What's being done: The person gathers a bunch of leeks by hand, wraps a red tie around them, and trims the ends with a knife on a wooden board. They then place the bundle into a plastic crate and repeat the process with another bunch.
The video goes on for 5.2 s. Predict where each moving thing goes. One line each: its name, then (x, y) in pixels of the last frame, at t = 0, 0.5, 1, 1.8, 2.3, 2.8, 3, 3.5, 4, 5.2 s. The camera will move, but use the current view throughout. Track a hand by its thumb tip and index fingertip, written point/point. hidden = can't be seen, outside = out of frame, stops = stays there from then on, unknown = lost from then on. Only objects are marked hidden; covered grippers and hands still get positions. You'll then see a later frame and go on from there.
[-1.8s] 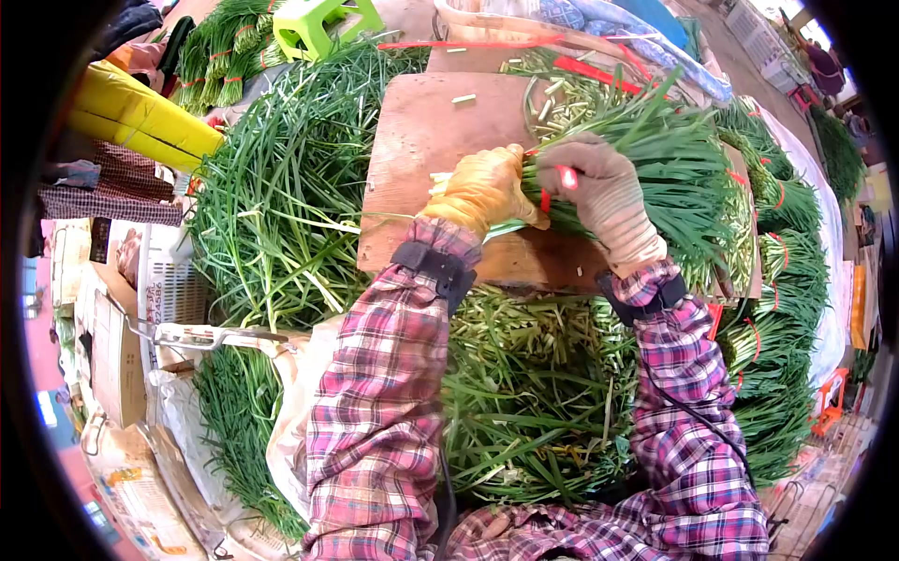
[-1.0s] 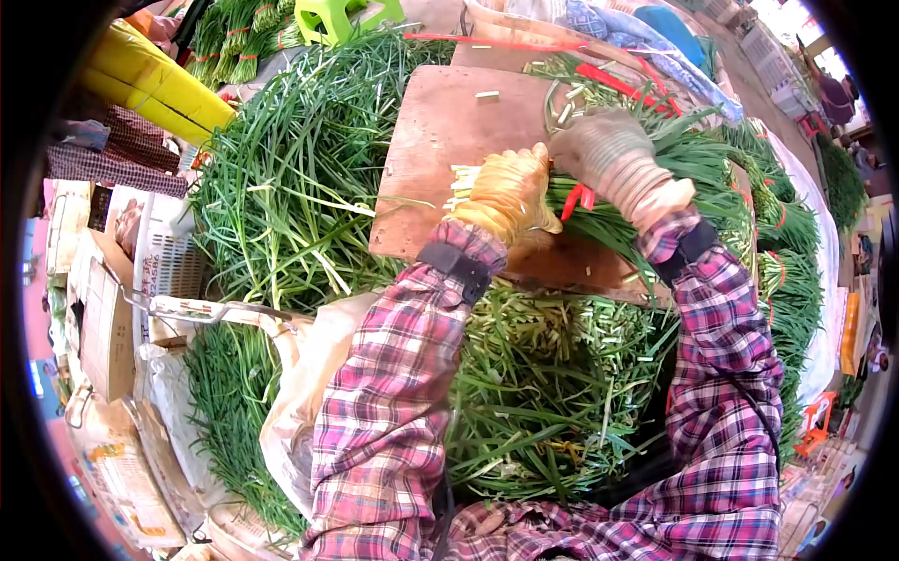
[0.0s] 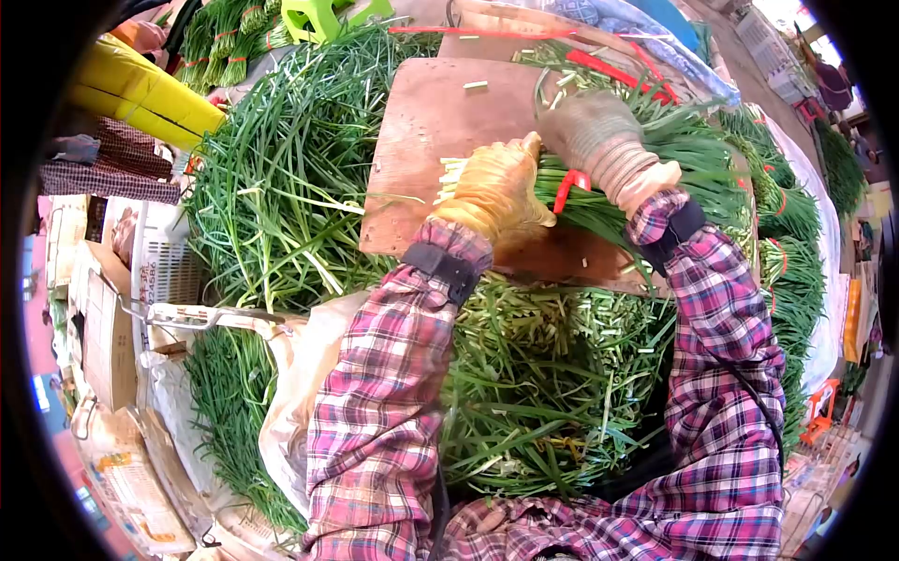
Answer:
bundle of green leeks: (590, 185) (588, 182) (603, 175) (597, 180) (589, 183) (603, 196) (598, 198) (610, 205) (605, 200) outside
red tie: (569, 182) (574, 193) (546, 177) (553, 164) (555, 172) (551, 197) (555, 197) (557, 229) (558, 228) outside
left hand: (544, 213)/(532, 143) (543, 213)/(529, 150) (548, 218)/(527, 154) (542, 187)/(528, 153) (565, 193)/(535, 153) (563, 196)/(546, 169) (567, 206)/(544, 176) (565, 208)/(554, 183) (541, 247)/(541, 163) unknown
right hand: (566, 125)/(568, 123) (609, 123)/(593, 100) (539, 159)/(532, 150) (542, 158)/(556, 131) (542, 149)/(550, 140) (556, 168)/(547, 145) (556, 173)/(563, 163) (572, 200)/(581, 195) (568, 203)/(571, 195) outside

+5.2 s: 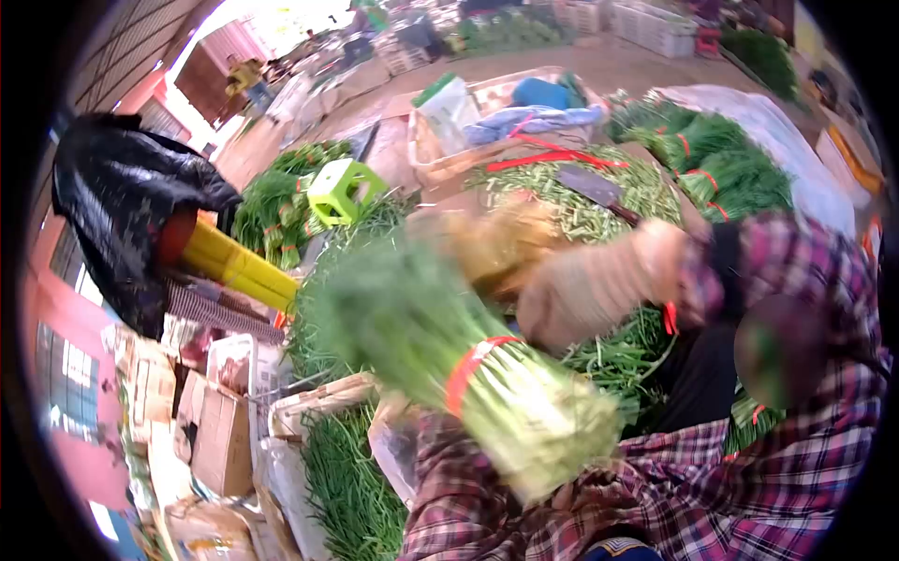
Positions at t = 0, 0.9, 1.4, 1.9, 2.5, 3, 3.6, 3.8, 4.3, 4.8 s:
bundle of green leeks: (442, 358) (413, 277) (453, 255) (475, 249) (472, 249) (467, 254) (458, 264) (457, 265) (453, 274) (455, 290)
red tie: (468, 365) (453, 258) (502, 239) (519, 239) (523, 240) (513, 260) hidden hidden hidden hidden
cleaver with wooden handle: (600, 194) (600, 194) (600, 194) (600, 194) (602, 192) (582, 206) (552, 226) (546, 236) (547, 245) (555, 243)
left hand: (457, 271)/(519, 233) (544, 314)/(548, 308) (500, 240)/(504, 241) (536, 245)/(512, 209) (534, 263)/(515, 218) (536, 236)/(515, 208) (532, 255)/(515, 231) (532, 253)/(516, 233) (529, 252)/(512, 222) (514, 230)/(507, 221)
right hand: (534, 340)/(541, 336) (464, 223)/(460, 220) (514, 230)/(506, 224) (536, 216)/(535, 193) (615, 214)/(619, 198) (617, 205)/(622, 190) (567, 254)/(575, 245) (560, 265)/(569, 256) (558, 272)/(570, 266) (559, 274)/(568, 255)

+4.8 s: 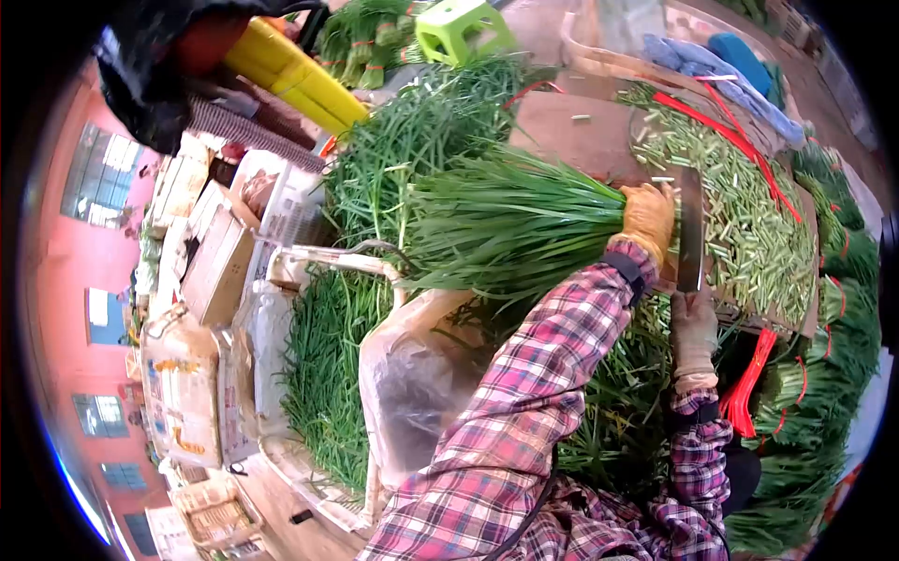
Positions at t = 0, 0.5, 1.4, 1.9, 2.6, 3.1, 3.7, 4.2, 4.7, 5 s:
bundle of green leeks: (548, 220) (578, 200) (575, 195) (582, 191) (589, 191) (594, 191) (608, 212) (578, 218) (545, 286) (564, 340)
red tie: hidden hidden hidden hidden hidden hidden (653, 230) (639, 227) (592, 351) (592, 432)
cleaver with wooden handle: (691, 245) (688, 243) (679, 222) (675, 212) (676, 208) (675, 216) (737, 207) (743, 219) stops
left hand: (658, 198)/(655, 180) (663, 240)/(660, 199) (661, 225)/(658, 204) (658, 217)/(655, 212) (652, 243)/(667, 199) (654, 249)/(660, 202) (660, 240)/(677, 176) (640, 271)/(646, 271) (530, 311)/(569, 285) (563, 371)/(588, 346)
right hand: (675, 289)/(697, 273) (688, 286)/(701, 286) (686, 270)/(694, 269) (675, 260)/(683, 258) (690, 253)/(690, 251) (687, 268)/(690, 262) (747, 238)/(758, 233) (662, 260)/(660, 214) (604, 384)/(635, 344) (590, 358)/(591, 324)

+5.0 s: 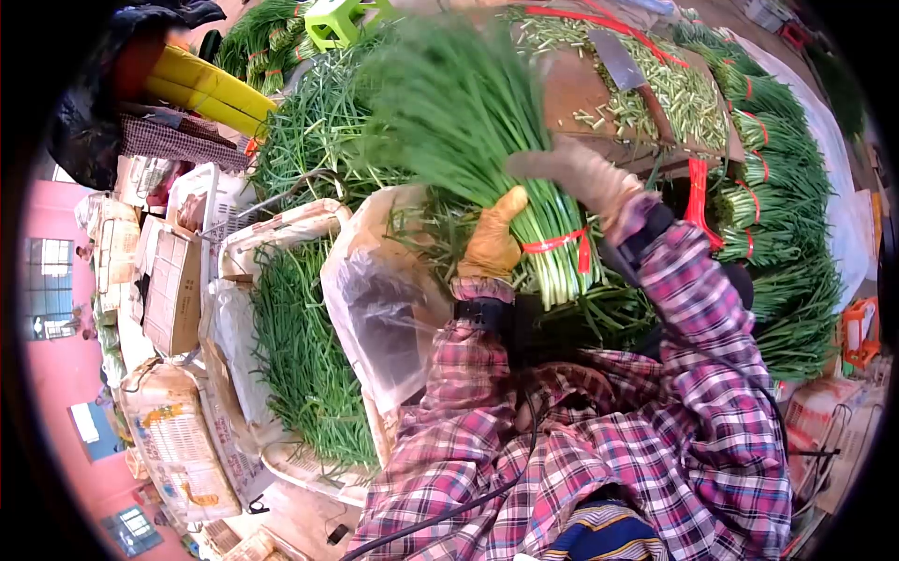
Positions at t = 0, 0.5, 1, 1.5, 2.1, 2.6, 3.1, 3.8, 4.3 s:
bundle of green leeks: (494, 161) (498, 130) (488, 122) (490, 75) (721, 165) (804, 112) (764, 96) hidden hidden
red tie: (559, 243) (548, 276) (549, 286) (574, 300) (649, 263) (780, 108) hidden hidden hidden
left hand: (504, 184)/(520, 171) (512, 213)/(516, 171) (524, 219)/(508, 170) (546, 234)/(533, 208) (756, 182)/(714, 106) (605, 127)/(593, 134) (566, 145)/(560, 149) (381, 334)/(345, 313) (387, 418)/(387, 409)
right hand: (518, 149)/(515, 152) (529, 203)/(540, 156) (531, 247)/(542, 167) (556, 224)/(577, 132) (739, 180)/(716, 152) (824, 124)/(811, 115) (744, 87)/(749, 78) (654, 141)/(639, 118) (459, 376)/(452, 374)

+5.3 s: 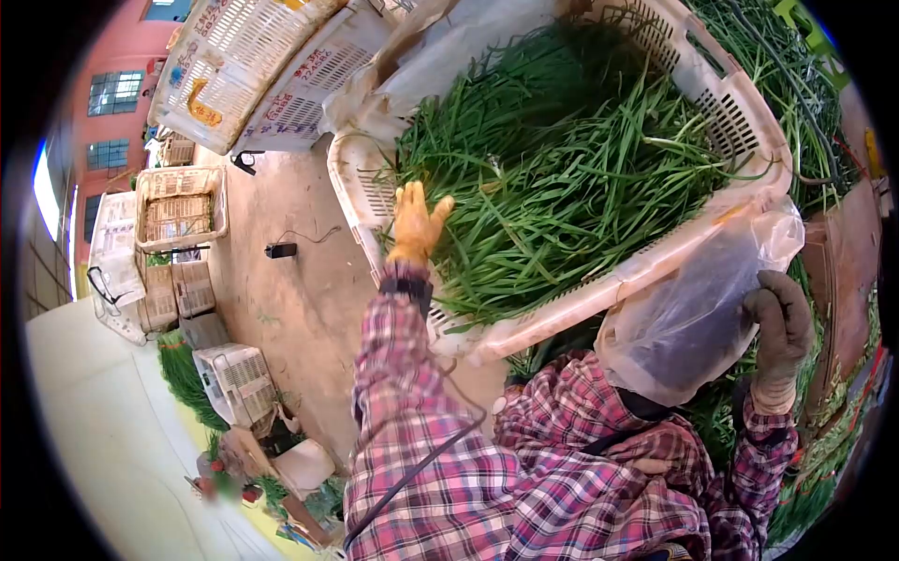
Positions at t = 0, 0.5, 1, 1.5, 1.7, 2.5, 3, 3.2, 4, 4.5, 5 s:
loose bunch of untrimmed leeks: (555, 252) (555, 252) (555, 252) (555, 252) (555, 252) (530, 258) (519, 273) (519, 269) (519, 255) stops
left hand: (452, 200)/(416, 180) (481, 257)/(435, 227) (500, 296)/(455, 240) (507, 300)/(472, 263) (499, 292)/(462, 256) (478, 313)/(469, 281) (471, 307)/(479, 299) (464, 302)/(471, 284) (422, 296)/(433, 285) (421, 289)/(425, 269) (415, 284)/(433, 268)
right hand: (763, 294)/(762, 275) (769, 280)/(769, 257) (769, 281)/(771, 261) (768, 284)/(772, 264) (767, 284)/(770, 263) (493, 298)/(457, 266) (494, 305)/(470, 280) (496, 307)/(479, 283) (484, 270)/(464, 234) (491, 297)/(446, 243) (480, 292)/(466, 257)

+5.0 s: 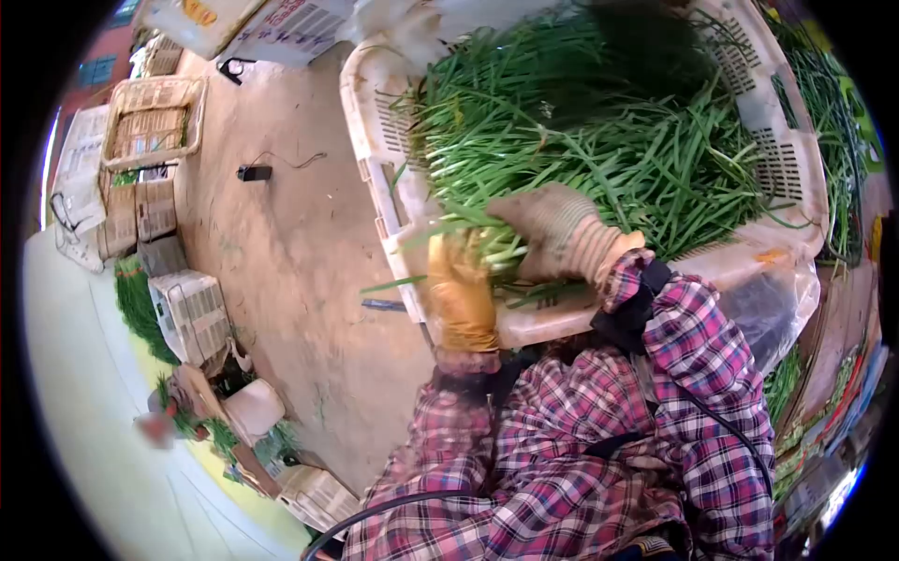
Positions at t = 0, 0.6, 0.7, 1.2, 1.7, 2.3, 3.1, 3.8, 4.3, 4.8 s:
loose bunch of untrimmed leeks: (562, 231) (570, 204) (574, 202) (568, 228) (618, 193) (595, 199) (592, 187) (771, 150) hidden (803, 396)
left hand: (436, 241)/(455, 223) (464, 232)/(459, 213) (460, 222)/(467, 199) (484, 234)/(497, 199) (493, 224)/(484, 205) (531, 181)/(527, 149) (578, 186)/(575, 168) (575, 226)/(576, 203) (688, 454)/(720, 378) (823, 388)/(813, 419)
right hand: (520, 268)/(506, 221) (532, 232)/(514, 165) (526, 234)/(513, 168) (536, 263)/(505, 200) (576, 221)/(561, 164) (564, 230)/(557, 160) (579, 208)/(574, 145) unknown

